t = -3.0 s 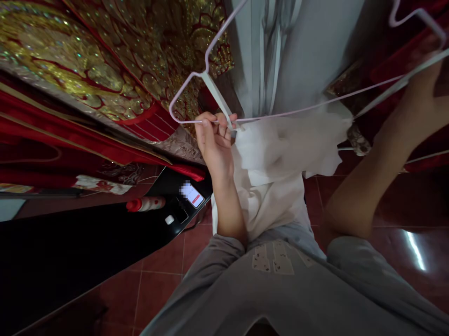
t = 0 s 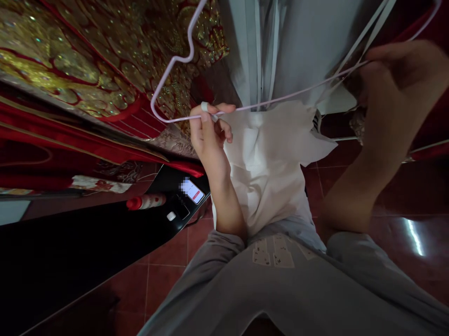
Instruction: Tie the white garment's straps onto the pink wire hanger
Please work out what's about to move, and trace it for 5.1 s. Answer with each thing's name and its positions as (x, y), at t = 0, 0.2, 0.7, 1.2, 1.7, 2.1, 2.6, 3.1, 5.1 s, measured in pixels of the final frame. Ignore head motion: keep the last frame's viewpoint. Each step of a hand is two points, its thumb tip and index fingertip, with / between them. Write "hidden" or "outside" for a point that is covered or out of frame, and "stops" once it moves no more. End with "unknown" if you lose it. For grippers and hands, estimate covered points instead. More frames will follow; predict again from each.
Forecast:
pink wire hanger: (291, 95) (289, 97) (287, 100) (291, 103) (300, 98) (293, 100) (290, 104) (294, 103) (278, 102)
left hand: (202, 110)/(215, 119) (203, 106)/(214, 119) (200, 110)/(213, 120) (192, 108)/(207, 118) (199, 108)/(212, 120) (183, 121)/(177, 111) (162, 83)/(156, 72) (164, 60)/(176, 83) (170, 108)/(185, 123)

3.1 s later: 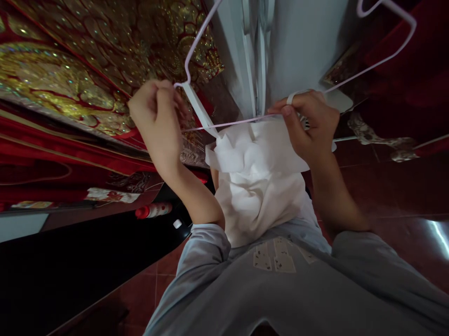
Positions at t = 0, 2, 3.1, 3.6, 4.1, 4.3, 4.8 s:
pink wire hanger: (281, 112) (267, 112) (264, 115) (262, 115) (261, 115) (264, 114) (266, 115)
left hand: (166, 85)/(176, 103) (172, 124)/(185, 135) (88, 130)/(114, 88) (173, 132)/(157, 126) (198, 119)/(205, 125) (202, 117)/(211, 127) (199, 120)/(211, 128)

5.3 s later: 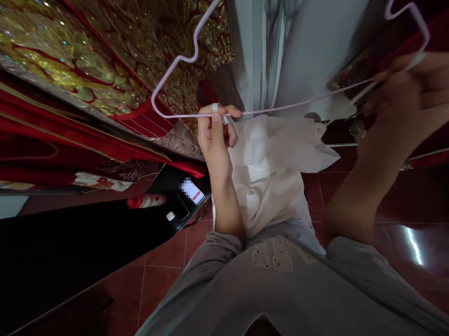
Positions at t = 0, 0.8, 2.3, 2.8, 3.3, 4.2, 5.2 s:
pink wire hanger: (295, 105) (305, 104) (304, 99) (298, 104) (297, 104) (300, 111) (290, 105)
left hand: (217, 105)/(225, 115) (152, 126)/(146, 112) (208, 103)/(217, 111) (206, 103)/(216, 114) (206, 103)/(213, 114) (113, 103)/(187, 92) (188, 103)/(204, 114)
right hand: (415, 76)/(410, 67) (325, 94)/(318, 92) (371, 89)/(371, 63) unknown

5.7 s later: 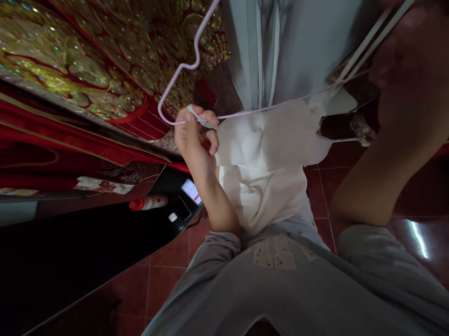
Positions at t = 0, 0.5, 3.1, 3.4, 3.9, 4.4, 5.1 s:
pink wire hanger: (291, 101) (302, 95) (292, 101) (295, 99) (288, 104) (290, 100) (284, 106)
white strappy garment: (267, 163) (269, 168) (271, 163) (271, 163) (266, 173) (262, 169) (267, 170)
left hand: (186, 104)/(200, 116) (192, 104)/(204, 116) (196, 109)/(209, 121) (201, 108)/(212, 120) (214, 117)/(213, 114) (136, 87)/(172, 81) (207, 108)/(223, 115)

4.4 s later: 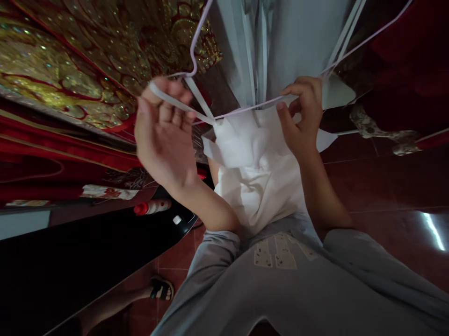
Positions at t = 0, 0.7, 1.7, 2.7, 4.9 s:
pink wire hanger: (281, 97) (274, 103) (287, 97) (290, 98) (279, 100)
white strappy garment: (256, 168) (262, 168) (268, 161) (261, 170) (266, 164)
left hand: (125, 96)/(159, 88) (198, 110)/(214, 117) (195, 106)/(212, 115) (163, 130)/(152, 117) (192, 110)/(200, 117)
right hand: (281, 102)/(279, 97) (278, 119)/(273, 103) outside (287, 95)/(287, 89) unknown

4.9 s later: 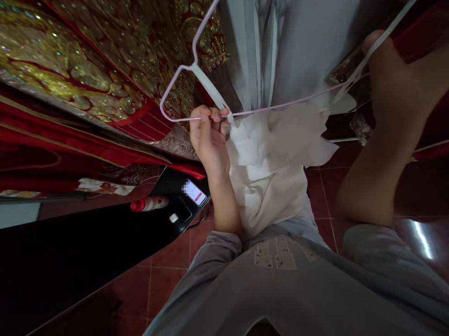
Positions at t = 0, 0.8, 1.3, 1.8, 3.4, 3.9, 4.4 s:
white strappy garment: (270, 166) (273, 162) (265, 177) (266, 176) (271, 167) stops
left hand: (200, 109)/(208, 116) (205, 110)/(210, 116) (205, 112)/(210, 115) (243, 127)/(239, 125) (217, 105)/(224, 103) (211, 105)/(215, 97) (214, 107)/(221, 101)

